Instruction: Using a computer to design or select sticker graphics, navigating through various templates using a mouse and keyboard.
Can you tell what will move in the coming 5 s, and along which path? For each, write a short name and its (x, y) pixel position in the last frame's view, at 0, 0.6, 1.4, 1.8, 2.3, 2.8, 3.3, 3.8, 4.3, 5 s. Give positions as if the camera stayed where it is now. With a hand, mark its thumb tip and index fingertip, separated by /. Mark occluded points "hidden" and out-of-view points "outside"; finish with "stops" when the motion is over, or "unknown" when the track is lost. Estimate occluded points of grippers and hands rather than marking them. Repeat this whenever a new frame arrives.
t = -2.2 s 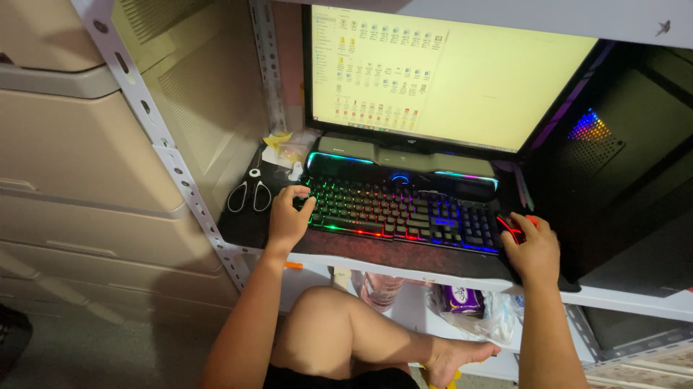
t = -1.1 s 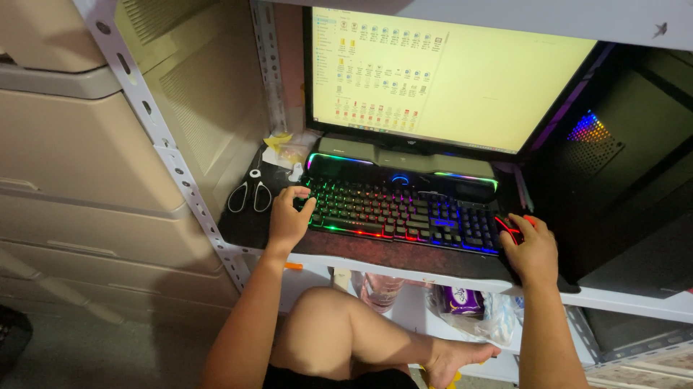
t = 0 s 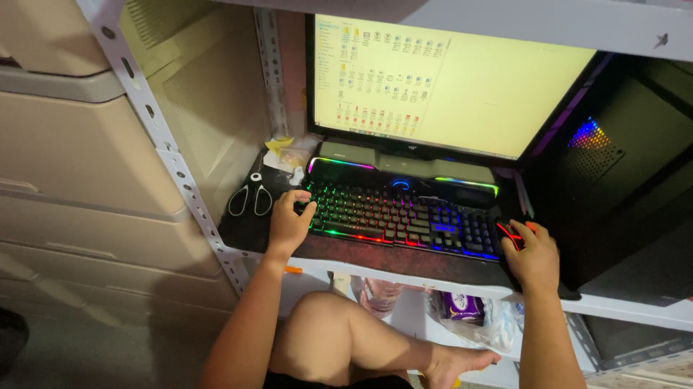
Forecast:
left hand: (314, 205)/(309, 199) (315, 206)/(310, 200) (312, 207)/(308, 200) (303, 209)/(307, 200) (290, 195)/(281, 193) (287, 196)/(300, 200) (270, 193)/(293, 214) (284, 191)/(295, 214) (294, 196)/(298, 212) (297, 198)/(301, 213)

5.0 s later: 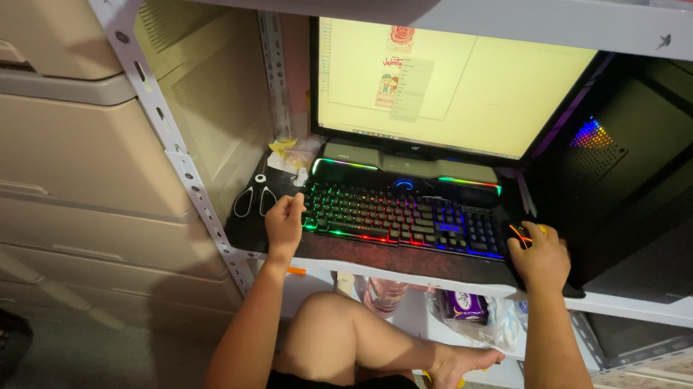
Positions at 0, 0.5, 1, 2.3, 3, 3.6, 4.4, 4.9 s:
left hand: (300, 197)/(304, 212) (301, 198)/(304, 213) (301, 199)/(304, 214) (343, 239)/(317, 205) (340, 237)/(343, 217) (347, 241)/(321, 194) stops

